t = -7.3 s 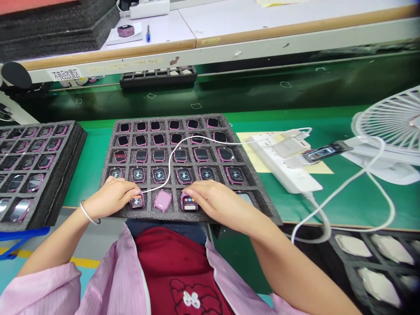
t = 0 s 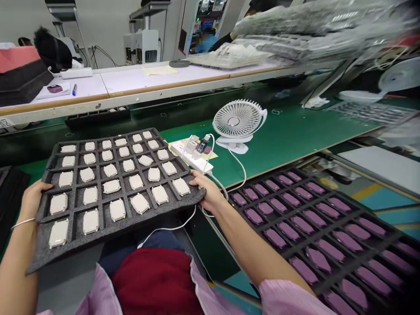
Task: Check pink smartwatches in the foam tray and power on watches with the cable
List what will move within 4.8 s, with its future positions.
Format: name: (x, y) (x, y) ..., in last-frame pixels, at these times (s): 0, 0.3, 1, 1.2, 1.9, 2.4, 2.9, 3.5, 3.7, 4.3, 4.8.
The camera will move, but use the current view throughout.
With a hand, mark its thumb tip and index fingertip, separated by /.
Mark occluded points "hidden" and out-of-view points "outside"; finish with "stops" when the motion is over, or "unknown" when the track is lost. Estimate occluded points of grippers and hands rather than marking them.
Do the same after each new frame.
white charging cable: (172, 228) (172, 228) (172, 228) (180, 226) (136, 66) (113, 139) (117, 111) (127, 115) (124, 116) (94, 125) (85, 137)
white charging cable with USB meter: (220, 186) (220, 186) (206, 189) (206, 209) (222, 203) (209, 143) (170, 148) (174, 149) (203, 138) hidden hidden
white smartwatch: (68, 149) (68, 149) (68, 149) (68, 149) (68, 149) (68, 149) (71, 155) (71, 156) stops
right hand: (189, 182)/(181, 169) (212, 173)/(185, 166) (208, 178)/(203, 175) (190, 175)/(185, 176) (215, 160)/(209, 161) (169, 148)/(167, 152) (140, 126)/(139, 129) (138, 135)/(137, 135) (124, 138)/(123, 138) (110, 150)/(100, 150) (102, 145)/(109, 147)

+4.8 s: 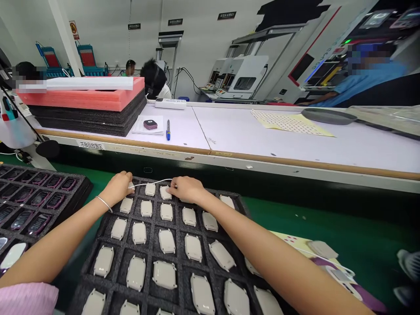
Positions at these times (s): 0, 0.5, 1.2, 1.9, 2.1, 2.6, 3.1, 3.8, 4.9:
white charging cable: (157, 182) (194, 193) (211, 182) (198, 185) (204, 185) (213, 182) (208, 176) (192, 184) (178, 181)
white charging cable with USB meter: hidden (298, 301) (286, 277) (279, 277) (282, 274) (281, 270) (271, 272) (279, 264) (258, 262)
left hand: (131, 191)/(132, 184) (131, 177)/(130, 178) (136, 178)/(134, 180) (141, 180)/(133, 186) (140, 180)/(132, 185) (142, 181)/(135, 184) (156, 189)/(152, 191) (155, 181)/(153, 184) (154, 180)/(150, 186)
right hand: (167, 188)/(172, 192) (246, 218)/(238, 221) (232, 206)/(222, 200) (227, 194)/(223, 198) (227, 196)/(222, 200) (230, 192)/(225, 197) (219, 199)/(212, 199) (215, 190)/(209, 192) (213, 188)/(206, 190)

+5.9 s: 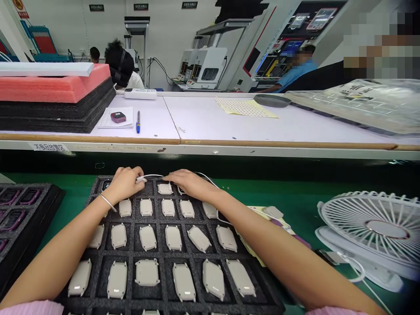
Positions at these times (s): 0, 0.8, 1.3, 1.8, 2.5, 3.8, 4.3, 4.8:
white charging cable: (156, 175) (158, 178) (160, 177) (159, 177) (162, 176) (176, 179) stops
white charging cable with USB meter: (351, 278) (346, 281) (342, 282) (338, 279) (341, 281) (357, 286) (355, 289) (352, 289)
white smartwatch: hidden hidden hidden hidden hidden (105, 195) (101, 206) (102, 207)
left hand: (144, 181)/(143, 178) (147, 178)/(150, 182) (147, 179)/(147, 185) (146, 179)/(148, 184) (147, 180)/(148, 183) (105, 194)/(105, 192) (106, 198)/(108, 199) (108, 199)/(107, 203)
right hand: (175, 182)/(162, 183) (171, 179)/(168, 185) (172, 182)/(167, 187) (171, 182)/(168, 188) (174, 180)/(170, 186) (227, 207)/(220, 210) (224, 202)/(215, 209) (223, 203)/(217, 212)

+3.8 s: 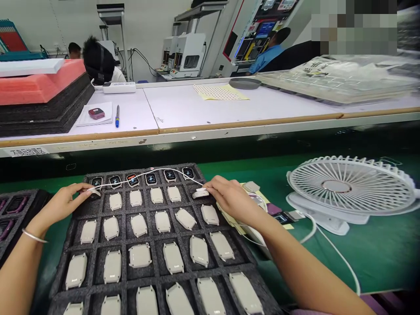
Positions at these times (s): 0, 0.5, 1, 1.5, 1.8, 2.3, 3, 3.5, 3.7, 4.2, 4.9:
white charging cable: (161, 169) (162, 167) (161, 167) (159, 167) (159, 168) (159, 168) (148, 171) (161, 164) (161, 164) (163, 161) (164, 161)
white charging cable with USB meter: (308, 234) (308, 237) (306, 238) (305, 237) (304, 238) (303, 239) (298, 244) (299, 242) (302, 242) (294, 240) (297, 241)
white smartwatch: (94, 192) (92, 204) stops
left hand: (93, 192)/(94, 191) (95, 195)/(98, 197) (97, 196)/(98, 200) (97, 196)/(98, 200) (97, 196)/(98, 201) (97, 195)/(97, 202) (100, 192)/(100, 195) (117, 203)/(117, 194) (112, 187)/(113, 191) (115, 193)/(119, 199) (116, 193)/(119, 198)
right hand: (208, 187)/(203, 192) (206, 183)/(200, 191) (206, 184)/(202, 194) (208, 185)/(203, 195) (207, 186)/(204, 195) (189, 188)/(187, 192) (180, 187)/(177, 192) (183, 188)/(182, 194) (184, 186)/(184, 194) (166, 196)/(162, 200) (162, 190)/(160, 197)

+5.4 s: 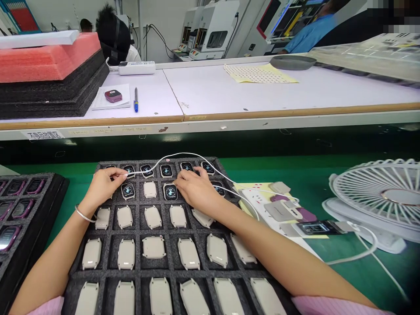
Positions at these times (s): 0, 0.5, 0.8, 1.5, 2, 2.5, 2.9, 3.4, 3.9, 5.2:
white charging cable: (184, 153) (190, 149) (190, 148) (189, 147) (195, 147) (173, 181) (173, 174) (176, 169) (173, 169) (171, 171)
white charging cable with USB meter: (353, 257) (355, 257) (355, 257) (356, 256) (371, 252) (366, 258) (361, 255) (364, 258) (364, 263) (352, 263)
left hand: (129, 175)/(128, 176) (150, 195)/(154, 184) (148, 180)/(148, 184) (149, 182)/(148, 192) (147, 174)/(147, 177) (100, 213)/(99, 212) (104, 224)/(108, 213) (103, 208)/(102, 207) (105, 208)/(104, 210) (106, 208)/(105, 211)
right hand: (180, 183)/(176, 189) (181, 185)/(177, 189) (181, 184)/(177, 189) (180, 184)/(177, 190) (248, 202)/(242, 204) (247, 212)/(239, 215) (237, 206)/(227, 209) (237, 204)/(232, 210) (224, 213)/(216, 220) (213, 206)/(206, 208)

